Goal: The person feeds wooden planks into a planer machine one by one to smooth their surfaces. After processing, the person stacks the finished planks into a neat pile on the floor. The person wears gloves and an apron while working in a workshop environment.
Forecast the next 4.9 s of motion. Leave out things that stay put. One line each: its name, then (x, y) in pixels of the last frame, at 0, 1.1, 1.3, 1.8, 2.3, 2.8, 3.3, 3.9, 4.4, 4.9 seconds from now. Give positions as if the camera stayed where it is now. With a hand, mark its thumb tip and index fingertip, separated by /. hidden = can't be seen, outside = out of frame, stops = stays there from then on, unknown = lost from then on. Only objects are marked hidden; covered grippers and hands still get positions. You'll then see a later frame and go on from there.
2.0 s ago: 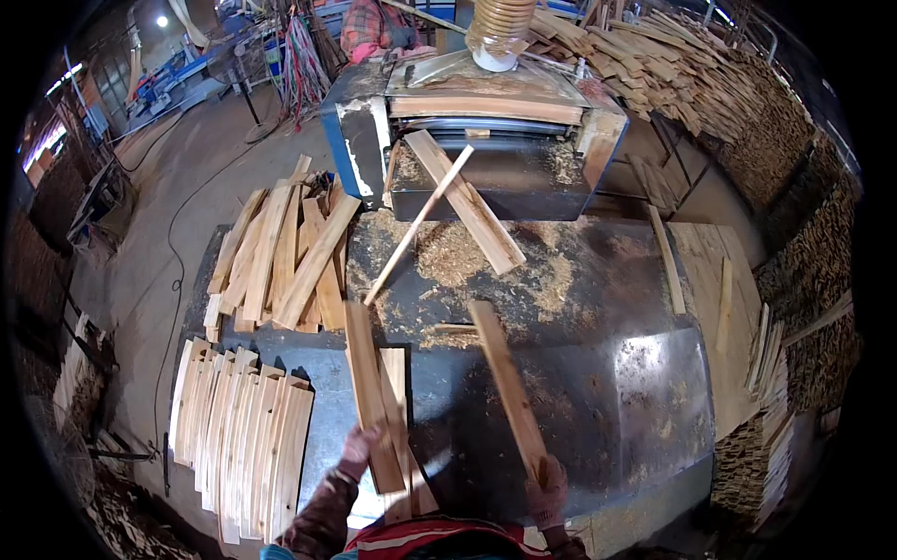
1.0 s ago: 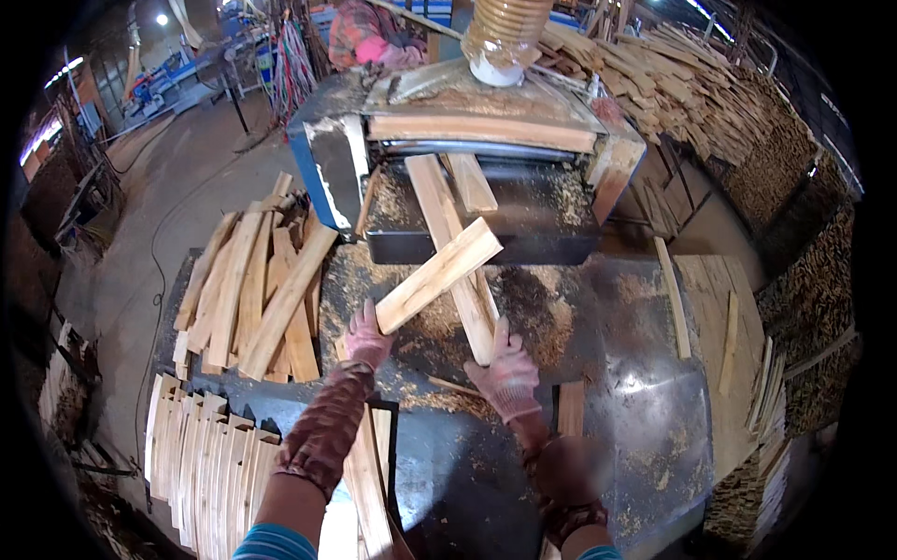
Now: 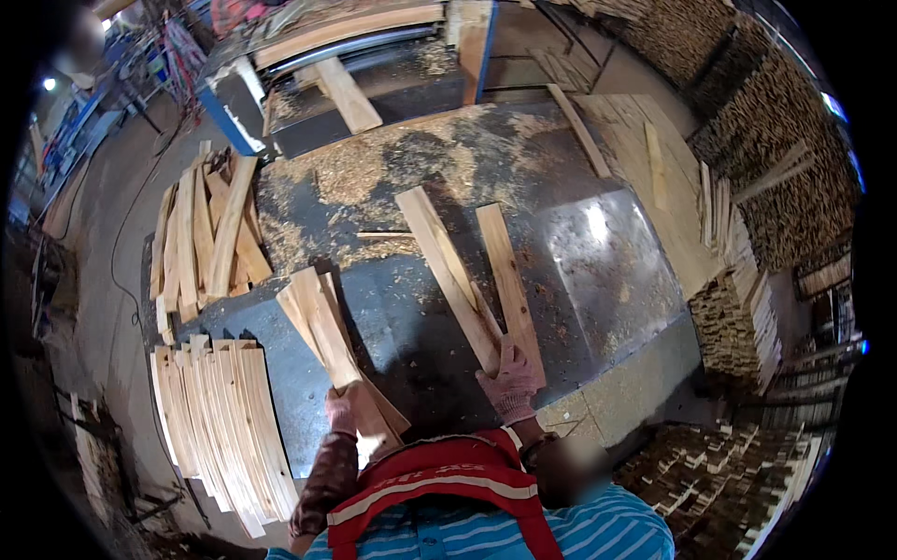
bundle of wooden planks: (336, 357) (362, 347) (365, 342) (353, 331) (340, 319) (350, 346) (357, 340) stops
wooden plank: (509, 291) (510, 282) (522, 269) hidden hidden hidden hidden hidden hidden hidden
wooden plank: (448, 280) (510, 278) (520, 265) (580, 286) stops
wooden plank: (348, 94) (348, 94) (348, 94) (348, 94) (343, 165) (465, 296) (277, 315) (249, 310) (283, 356) (271, 422)
wooden plank: hidden hidden hidden (329, 64) (329, 64) (329, 64) (329, 64) (336, 156) (423, 313) (288, 356)
left hand: (357, 383)/(348, 384) (395, 376)/(351, 360) (394, 369)/(354, 355) (382, 356)/(356, 349) (384, 362)/(354, 359) (378, 365)/(343, 358) (325, 336)/(328, 331) (289, 321)/(293, 308) (295, 378)/(295, 391) (295, 388)/(289, 380)
right hand: (481, 373)/(512, 333) (507, 356)/(534, 327) (527, 341)/(549, 317) (493, 287)/(508, 259) (397, 249)/(403, 249) (525, 333)/(508, 334) (385, 360)/(389, 365) (391, 205)/(392, 214) (491, 360)/(490, 366) (387, 389)/(388, 384)

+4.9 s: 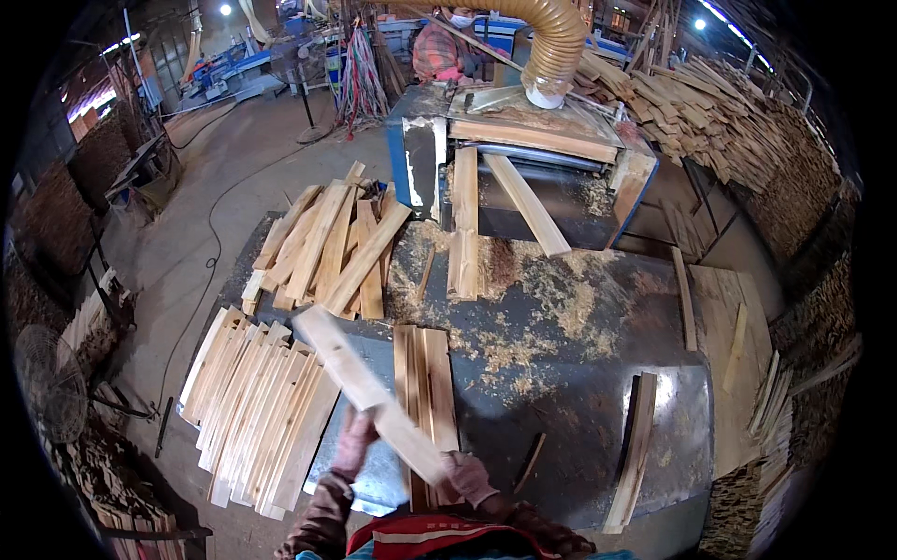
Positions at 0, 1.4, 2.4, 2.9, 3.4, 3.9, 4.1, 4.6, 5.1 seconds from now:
wooden plank: (465, 224) (402, 385) (386, 383) (389, 380) (388, 382) (418, 389) (448, 412) (440, 415) hidden
wooden plank: (527, 203) (527, 203) (472, 273) (495, 371) (493, 421) (521, 409) stops
wooden plank: hidden (503, 213) (503, 213) (503, 213) (503, 213) (503, 213) (503, 213) (503, 213) (466, 288)
left hand: (350, 424)/(346, 414) (394, 386)/(398, 382) (344, 417)/(335, 412) (385, 451)/(359, 429) (379, 427)/(382, 422) (412, 434)/(427, 430) (452, 461)/(461, 463) (413, 450)/(419, 451) (463, 327)/(460, 318)
right hand: (431, 462)/(432, 459) (470, 438)/(464, 441) (514, 289)/(519, 279) (508, 414)/(511, 419) (505, 439)/(499, 445) (485, 449)/(486, 436) (436, 434)/(452, 419) (437, 459)/(459, 434) (525, 303)/(535, 296)

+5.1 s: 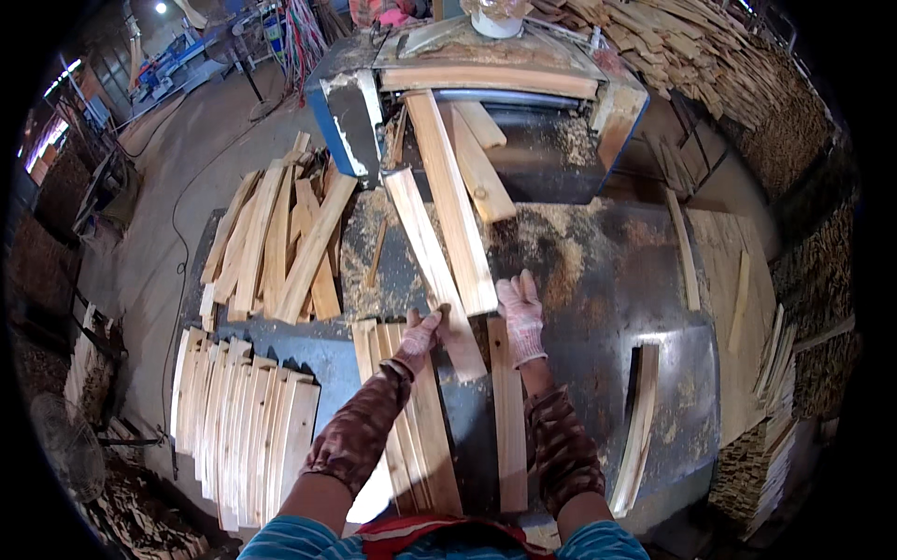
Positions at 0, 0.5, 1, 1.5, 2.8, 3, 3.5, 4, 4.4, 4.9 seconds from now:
wooden plank: (509, 413) (509, 413) (509, 413) (509, 413) (509, 413) (509, 413) (509, 413) (509, 413) (515, 395) (411, 408)
wooden plank: (435, 273) (418, 335) (401, 361) (283, 237) stops
wooden plank: (453, 203) (445, 303) (462, 391) (458, 368) (447, 448) (447, 448) hidden hidden hidden hidden
wooden plank: (479, 165) (479, 165) (479, 165) (479, 165) (427, 452) (419, 470) (449, 443) (460, 442) stops
wooden plank: (481, 123) (481, 123) (481, 123) (481, 123) (493, 414) (490, 419) (500, 416) (401, 431) (303, 430) (303, 426)
left hand: (438, 315)/(435, 303) (420, 358)/(422, 353) (391, 376)/(396, 369) (407, 302)/(399, 285) (427, 464)/(437, 449) (411, 459)/(430, 446) (449, 480)/(446, 475) (408, 437)/(410, 428) (306, 446)/(300, 438) (317, 437)/(291, 421)
right hand: (506, 287)/(519, 273) (474, 394)/(473, 387) (474, 448)/(485, 435) (462, 448)/(482, 427) (526, 441)/(478, 440) (523, 444)/(478, 441) (492, 471)/(525, 445) (447, 491)/(458, 463) (509, 457)/(539, 428) (441, 479)/(458, 441)

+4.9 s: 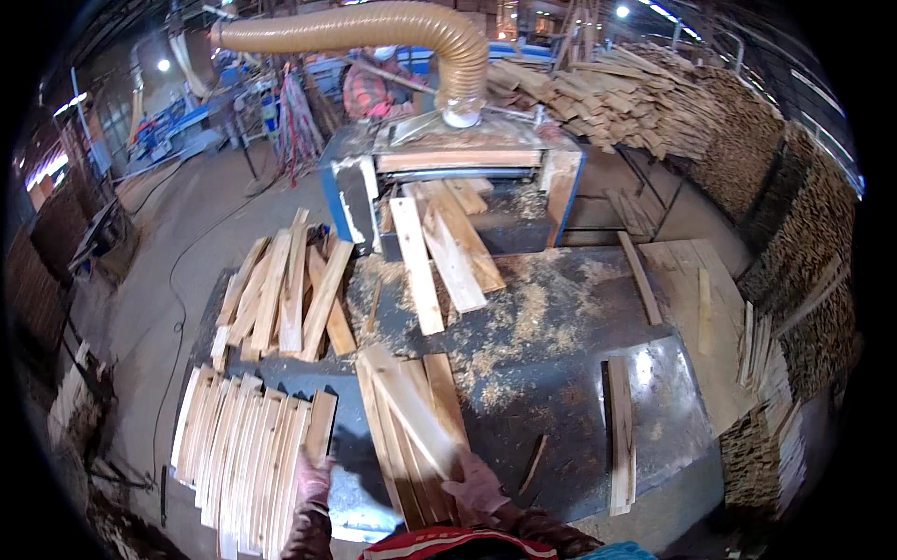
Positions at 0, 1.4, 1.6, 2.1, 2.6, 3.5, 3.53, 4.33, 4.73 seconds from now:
wooden plank: (416, 266) (392, 259) (384, 270) (412, 381) (382, 392) (370, 404) (364, 405) (324, 297) (324, 297)
wooden plank: (451, 259) (425, 252) (421, 255) (451, 378) (449, 432) (444, 432) (444, 432) hidden hidden
wooden plank: (465, 235) (449, 254) (451, 274) (513, 366) (514, 380) (516, 387) (515, 389) (509, 348) (418, 337)
left hand: (326, 462)/(301, 449) (423, 304)/(415, 301) (432, 304)/(426, 301) (455, 430)/(457, 429) (380, 407)/(393, 402) (374, 410)/(380, 414) (371, 405)/(378, 411) (444, 380)/(449, 373) (424, 348)/(434, 344)
right hand: (444, 483)/(456, 450) (463, 331)/(466, 329) (481, 345)/(479, 348) (490, 436)/(506, 421) (448, 453)/(465, 434) (506, 443)/(517, 432) (508, 442)/(514, 434) (501, 426)/(494, 413) (484, 420)/(468, 418)

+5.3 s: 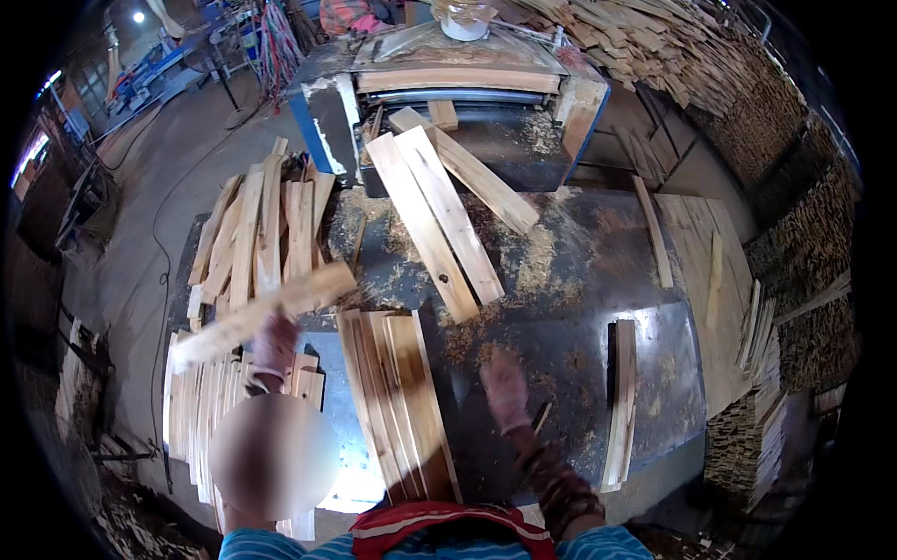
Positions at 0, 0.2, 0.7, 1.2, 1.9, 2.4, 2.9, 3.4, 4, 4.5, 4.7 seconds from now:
wooden plank: (264, 316) (236, 227) (236, 227) hidden hidden hidden hidden hidden hidden hidden hidden
wooden plank with dark knot: (423, 231) (423, 231) (412, 237) (339, 257) (248, 218) (248, 218) hidden hidden hidden hidden hidden
wooden plank: (451, 214) (451, 214) (425, 214) (426, 271) (449, 382) hidden hidden hidden hidden hidden hidden
wooden plank: (469, 171) (469, 171) (455, 199) (462, 257) (461, 381) hidden hidden hidden hidden hidden hidden
wooden plank: (443, 115) (443, 115) (443, 115) (443, 115) (443, 115) (468, 210) (444, 319) (352, 382) (245, 222) stops
wooden plank: hidden hidden hidden hidden (492, 102) (492, 102) (492, 102) (492, 102) (468, 131) (437, 245) (440, 302)
left hand: (276, 304)/(284, 299) (293, 230)/(298, 224) (442, 271)/(440, 271) (354, 279)/(361, 273) (322, 208)/(325, 199) (481, 290)/(480, 285) (452, 433)/(451, 421) (345, 370)/(351, 370) (320, 280)/(331, 286) (351, 369)/(356, 364) (406, 348)/(397, 325)
right hand: (492, 366)/(498, 350) (547, 228)/(573, 214) (495, 287)/(502, 278) (502, 347)/(504, 345) (460, 442)/(471, 433) (463, 434)/(468, 428) (432, 408)/(461, 382) (419, 444)/(424, 410) (498, 210)/(520, 182) (485, 303)/(444, 305) (469, 378)/(441, 372)

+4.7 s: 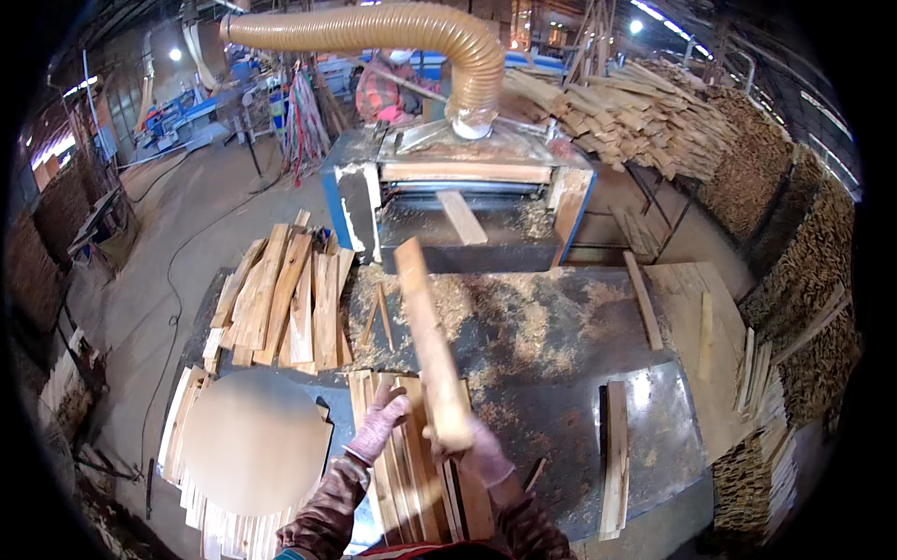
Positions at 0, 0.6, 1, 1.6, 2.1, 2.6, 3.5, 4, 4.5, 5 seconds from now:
bundle of wooden planks: (413, 462) (413, 462) (398, 448) (409, 455) (409, 455) (409, 455) (409, 455) (416, 456) (414, 452) (440, 447)
wooden plank: (432, 343) (315, 454) (315, 463) (320, 463) hidden hidden hidden hidden hidden hidden
wooden plank: (461, 217) (461, 217) (461, 217) (474, 238) (385, 352) (326, 424) hidden hidden hidden hidden
wooden plank: hidden (488, 204) (488, 204) (488, 204) (488, 204) (477, 230) (628, 443) (620, 456) stops
left hand: (403, 400)/(395, 384) (310, 493)/(296, 480) (307, 500)/(290, 487) (344, 493)/(328, 475) (393, 405)/(398, 403) (325, 452)/(317, 448) (362, 486)/(350, 483) (363, 471)/(363, 474) (398, 475)/(400, 475) (429, 479)/(428, 471)
right hand: (458, 423)/(433, 421) (456, 509)/(482, 489) (452, 498)/(456, 496) (470, 299)/(495, 278) (397, 454)/(407, 427) (454, 287)/(476, 270) (600, 506)/(618, 496) (463, 492)/(478, 485) (437, 497)/(447, 487) (451, 489)/(459, 491)

